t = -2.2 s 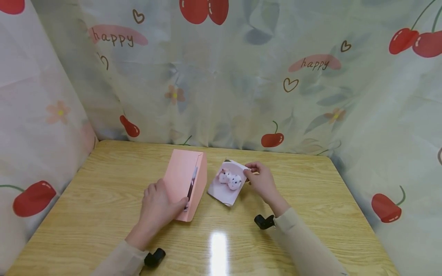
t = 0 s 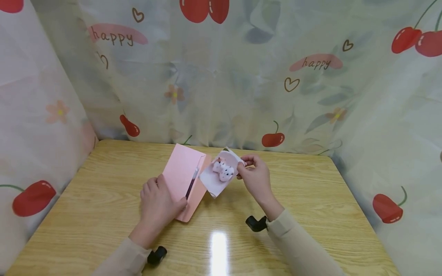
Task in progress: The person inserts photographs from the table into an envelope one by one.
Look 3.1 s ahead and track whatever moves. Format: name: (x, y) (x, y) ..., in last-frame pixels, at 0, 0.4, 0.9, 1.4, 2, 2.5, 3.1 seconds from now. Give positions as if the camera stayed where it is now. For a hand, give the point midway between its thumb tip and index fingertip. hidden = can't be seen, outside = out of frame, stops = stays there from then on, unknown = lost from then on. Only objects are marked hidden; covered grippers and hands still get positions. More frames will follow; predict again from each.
photographs with white kitten picture: (222, 172) (218, 174) (209, 181) (210, 185) (202, 189) (201, 193) (198, 193)
right hand: (239, 161) (235, 162) (224, 167) (225, 169) (214, 175) (212, 177) (206, 177)

